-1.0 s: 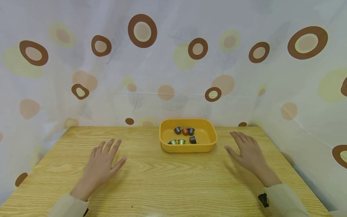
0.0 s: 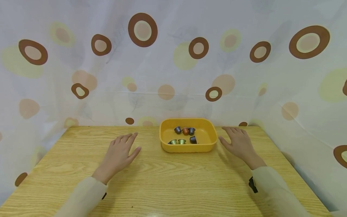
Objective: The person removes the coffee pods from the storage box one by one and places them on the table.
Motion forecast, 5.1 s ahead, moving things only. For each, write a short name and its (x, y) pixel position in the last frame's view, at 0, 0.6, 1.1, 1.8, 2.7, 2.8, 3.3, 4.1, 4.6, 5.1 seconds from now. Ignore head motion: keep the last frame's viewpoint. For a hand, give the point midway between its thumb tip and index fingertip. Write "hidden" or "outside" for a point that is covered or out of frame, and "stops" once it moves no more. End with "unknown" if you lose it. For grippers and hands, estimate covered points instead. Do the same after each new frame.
yellow plastic storage box: (189, 135) (189, 135) (189, 135) (189, 135) (188, 135) (188, 135) (188, 136) (186, 139) (183, 142) (180, 146)
left hand: (144, 140) (154, 135) (161, 132) (167, 132) (168, 132) (168, 133) (167, 134) (164, 137) (161, 139) (158, 144)
right hand: (223, 132) (218, 130) (216, 129) (214, 128) (214, 129) (214, 129) (213, 130) (211, 133) (210, 136) (207, 139)

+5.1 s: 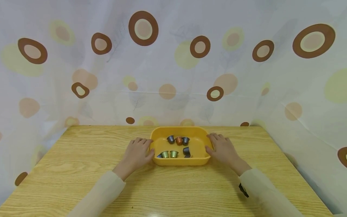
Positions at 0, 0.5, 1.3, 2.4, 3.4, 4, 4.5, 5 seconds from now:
yellow plastic storage box: (181, 146) (178, 149) (173, 156) (172, 161) stops
left hand: (158, 144) (155, 148) (149, 155) (147, 161) (148, 151) (148, 147) stops
right hand: (209, 140) (206, 143) (203, 148) (203, 154) (200, 145) (189, 148) (185, 154) (184, 159)

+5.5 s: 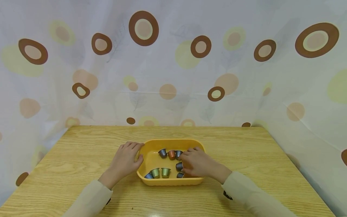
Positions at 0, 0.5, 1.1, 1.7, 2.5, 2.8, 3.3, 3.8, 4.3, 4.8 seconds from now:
black coffee pod: (179, 166) (179, 166) (180, 166) (184, 163) (194, 152) (198, 147) (208, 143) (215, 148) (217, 152) (217, 153)
right hand: (184, 164) (184, 166) (185, 166) (186, 161) (193, 151) (197, 147) (207, 142) (214, 147) (216, 151) (216, 151)

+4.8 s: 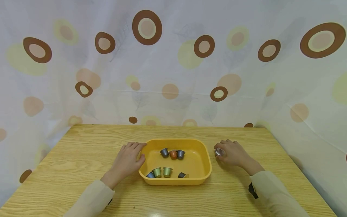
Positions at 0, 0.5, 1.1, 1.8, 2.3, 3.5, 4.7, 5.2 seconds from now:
right hand: (218, 152) (218, 151) (214, 145) (202, 143) (194, 147) (185, 152) stops

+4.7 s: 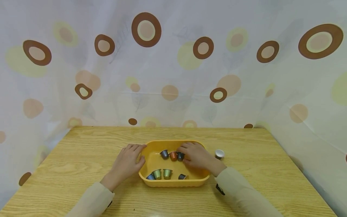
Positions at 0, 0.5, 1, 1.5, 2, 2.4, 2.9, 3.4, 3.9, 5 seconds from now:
dark gray coffee pod: (181, 156) (182, 157) (182, 158) (182, 159) (182, 159) (183, 158) (187, 156) (190, 154) (196, 150) (218, 149)
right hand: (184, 154) (184, 154) (184, 156) (184, 157) (185, 157) (186, 157) (188, 156) (190, 152) (196, 148) (216, 147)

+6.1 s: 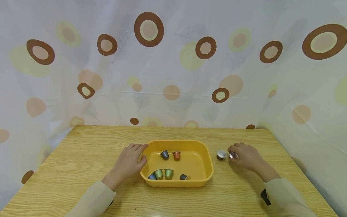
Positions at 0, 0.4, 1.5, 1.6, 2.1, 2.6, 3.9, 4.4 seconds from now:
right hand: (231, 155) (231, 157) (229, 152) (229, 151) (222, 149) (214, 150) (194, 160) (189, 165)

